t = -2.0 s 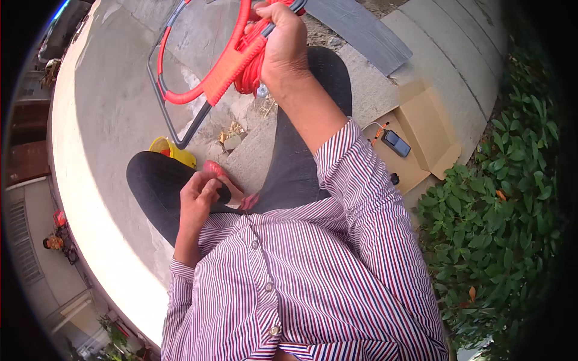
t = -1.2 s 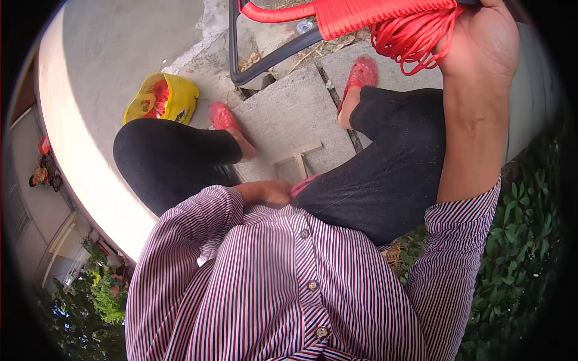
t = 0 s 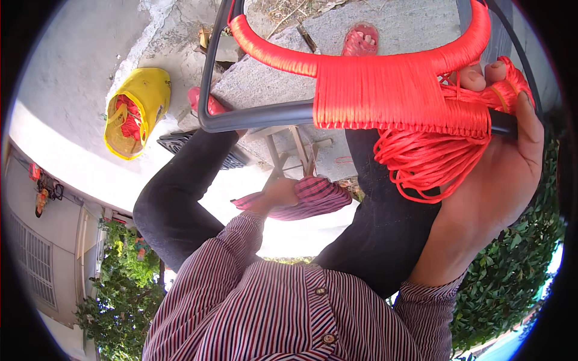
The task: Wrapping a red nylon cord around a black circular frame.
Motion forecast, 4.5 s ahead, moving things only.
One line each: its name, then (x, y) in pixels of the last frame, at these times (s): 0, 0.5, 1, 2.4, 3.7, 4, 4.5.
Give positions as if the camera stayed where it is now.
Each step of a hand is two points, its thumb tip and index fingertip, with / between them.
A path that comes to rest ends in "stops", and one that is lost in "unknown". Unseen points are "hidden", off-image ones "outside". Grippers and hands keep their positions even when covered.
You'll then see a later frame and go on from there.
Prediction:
black frame wrapped in red cord: (370, 68) (373, 70) (367, 74) (337, 162) (339, 219) (378, 234) (361, 202)
bundle of red nylon cord: (438, 152) (437, 149) (435, 151) (392, 184) (395, 224) (405, 233) (388, 206)
small stool with pink striped cushion: (296, 185) (316, 193) (333, 196) (326, 153) hidden hidden (328, 208)
left hand: (294, 199)/(301, 189) (312, 214)/(319, 208) (322, 213)/(326, 208) (340, 174)/(342, 161) (327, 222)/(325, 208) (333, 223)/(335, 209) (303, 248)/(303, 241)
right hand: (522, 109)/(501, 75) (517, 106)/(495, 75) (513, 106)/(489, 72) (452, 194)/(447, 186) (426, 251)/(426, 245) (438, 264)/(441, 260) (423, 213)/(427, 203)

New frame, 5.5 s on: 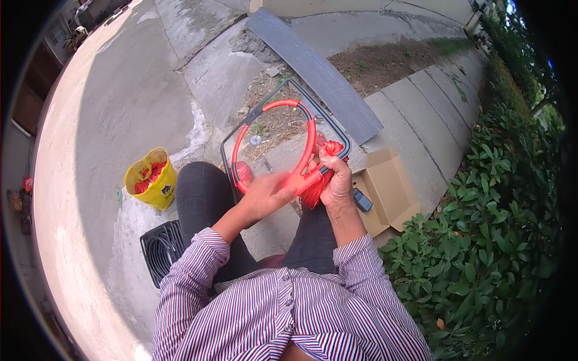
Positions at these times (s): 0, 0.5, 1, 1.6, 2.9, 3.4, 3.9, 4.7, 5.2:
black frame wrapped in red cord: (280, 144) (259, 195) (262, 158) (276, 170) (276, 169) (266, 173) (258, 184) (199, 213) (251, 187)
bundle of red nylon cord: (318, 180) (288, 204) (280, 212) (279, 220) (277, 219) (275, 216) (277, 210) (229, 249) (274, 219)
open cardboard box: (384, 194) (384, 194) (384, 194) (384, 194) (374, 223) (376, 217) (382, 214) stops
left hand: (295, 192)/(290, 183) (237, 212)/(265, 223) (239, 198)/(257, 189) (265, 201)/(281, 206) (261, 201)/(280, 203) (250, 200)/(270, 198) (252, 201)/(273, 196) (193, 242)/(220, 229) (250, 207)/(271, 203)
right hand: (322, 159)/(320, 149) (270, 196)/(271, 185) (267, 211)/(280, 185) (360, 239)/(360, 248) (359, 274)/(359, 277) (369, 236)/(373, 234) (363, 167)/(362, 163) (324, 218)/(326, 212) (303, 224)/(304, 203)

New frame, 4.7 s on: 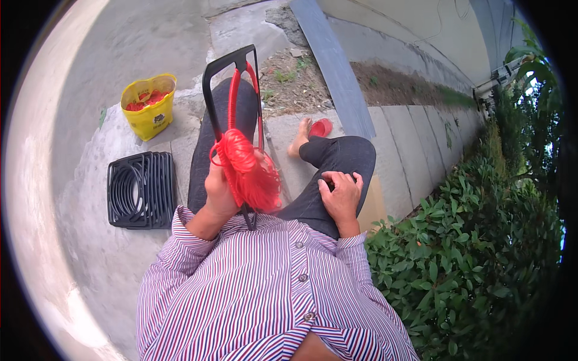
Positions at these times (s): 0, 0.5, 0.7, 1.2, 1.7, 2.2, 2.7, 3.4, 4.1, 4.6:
black frame wrapped in red cord: (235, 122) (284, 123) (297, 146) (297, 154) (298, 150) (294, 154) (296, 138) (315, 156) (333, 146) (308, 164)
bundle of red nylon cord: (248, 170) (293, 160) (302, 176) (314, 174) (324, 178) (322, 185) (356, 192) (429, 231) (440, 208) (327, 148)
left hand: (212, 151)/(247, 146) (278, 139)/(294, 145) (292, 158)/(298, 161) (287, 157)/(297, 167) (287, 158)/(298, 172) (287, 157)/(295, 174) (294, 136)/(298, 152) (307, 164)/(300, 173) (339, 180)/(343, 168) (324, 127)/(321, 130)
right hand: (323, 182)/(326, 177) (313, 176)/(312, 162) (300, 181)/(304, 158) (313, 179)/(306, 162) (322, 170)/(325, 170) (324, 176)/(326, 176) (363, 182)/(363, 180) (455, 225)/(446, 224) (452, 207)/(445, 194) (325, 148)/(326, 140)

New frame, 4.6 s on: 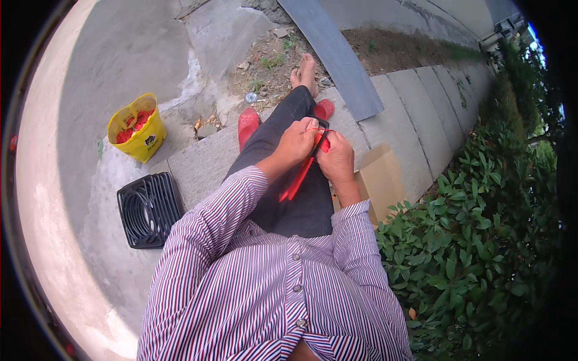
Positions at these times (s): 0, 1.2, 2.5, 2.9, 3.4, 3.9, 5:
black frame wrapped in red cord: (303, 167) (311, 162) (310, 158) (309, 153) (308, 162) (308, 163) (314, 150)
bundle of red nylon cord: (324, 144) (379, 221) (329, 187) (344, 182) (307, 143) (327, 143) (337, 155)
left hand: (316, 123)/(315, 124) (316, 145)/(315, 139) (315, 157)/(311, 140) (316, 155)/(309, 138) (311, 141)/(319, 125) (313, 138)/(318, 124) (330, 167)/(328, 149)
right hand: (322, 145)/(321, 135) (392, 206)/(383, 204) (327, 177)/(330, 175) (352, 165)/(347, 162) (359, 165)/(337, 150) (323, 150)/(333, 137) (335, 159)/(346, 153)

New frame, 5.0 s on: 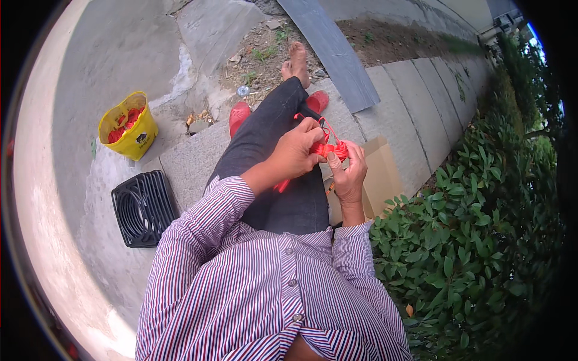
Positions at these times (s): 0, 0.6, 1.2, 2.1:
black frame wrapped in red cord: (305, 144) (309, 133) (310, 137) (302, 151)
bundle of red nylon cord: (329, 150) (339, 161) (307, 231) (324, 141)
left hand: (322, 162)/(319, 144) (330, 169)/(319, 156) (310, 162)/(309, 144) (302, 110)/(304, 113)
right hand: (326, 153)/(339, 147) (326, 163)/(335, 141) (327, 234)/(299, 226) (329, 151)/(329, 136)

